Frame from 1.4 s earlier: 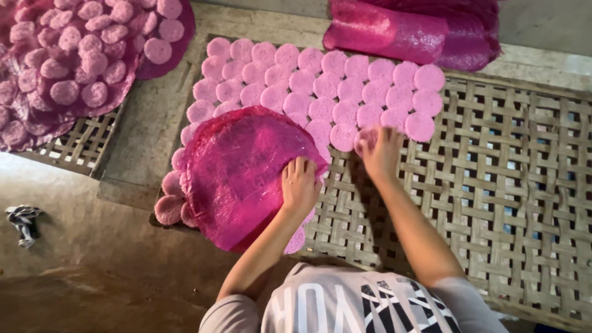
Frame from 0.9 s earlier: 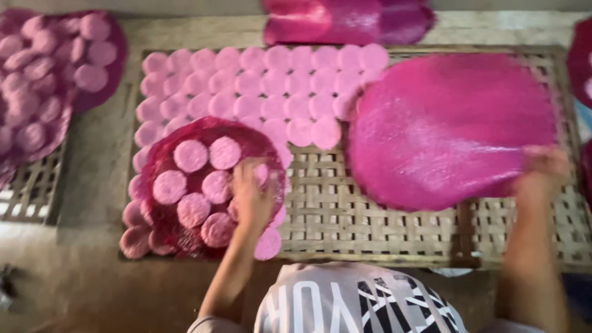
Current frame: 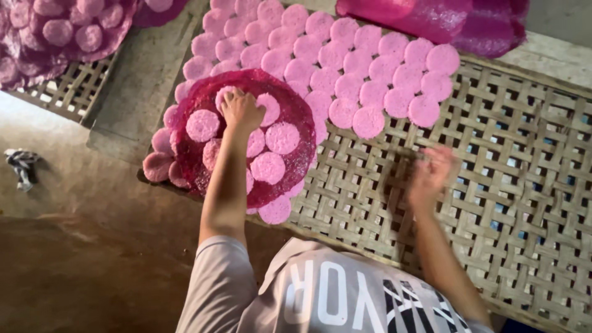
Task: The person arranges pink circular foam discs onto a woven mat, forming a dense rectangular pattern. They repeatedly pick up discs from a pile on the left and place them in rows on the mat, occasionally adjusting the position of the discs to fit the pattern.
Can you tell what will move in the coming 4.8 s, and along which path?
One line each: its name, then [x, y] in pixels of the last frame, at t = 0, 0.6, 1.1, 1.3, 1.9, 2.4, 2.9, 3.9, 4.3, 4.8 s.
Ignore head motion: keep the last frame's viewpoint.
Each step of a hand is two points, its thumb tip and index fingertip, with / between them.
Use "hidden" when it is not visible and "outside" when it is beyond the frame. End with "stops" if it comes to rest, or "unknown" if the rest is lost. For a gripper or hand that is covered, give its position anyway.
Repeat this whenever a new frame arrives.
pink disc: [266, 109] [390, 137] [399, 124] stops
pink disc: [282, 138] [298, 141] [348, 152] [388, 150] [426, 135] [425, 128] stops
pink disc: [268, 167] [268, 167] [268, 167] [268, 167] [286, 180] [346, 140] [347, 130] [342, 138] stops
pink disc: [228, 98] [228, 98] [228, 98] [228, 98] [228, 98] [237, 94] [247, 97] [365, 147] stops
pink disc: [253, 142] [253, 142] [253, 142] [253, 142] [253, 142] [253, 142] [253, 142] [314, 157] [387, 157] [394, 153]
pink disc: [246, 181] [246, 181] [246, 181] [246, 181] [246, 181] [246, 181] [246, 181] [246, 181] [246, 181] [285, 186]
left hand: [260, 105]/[250, 98] [299, 140]/[293, 120] [340, 163]/[336, 153] [336, 171]/[332, 149] [281, 178]/[281, 165] [272, 106]/[260, 92] [250, 103]/[240, 95] [308, 169]/[303, 163] [244, 182]/[241, 162] [289, 191]/[288, 184]
right hand: [425, 161]/[425, 154] [394, 134]/[395, 123] [379, 151]/[378, 142] [393, 156]/[390, 147] [429, 138]/[447, 121] [349, 142]/[349, 131] [337, 134]/[344, 120] [337, 162]/[325, 159] [389, 158]/[395, 150] [350, 178]/[339, 180]

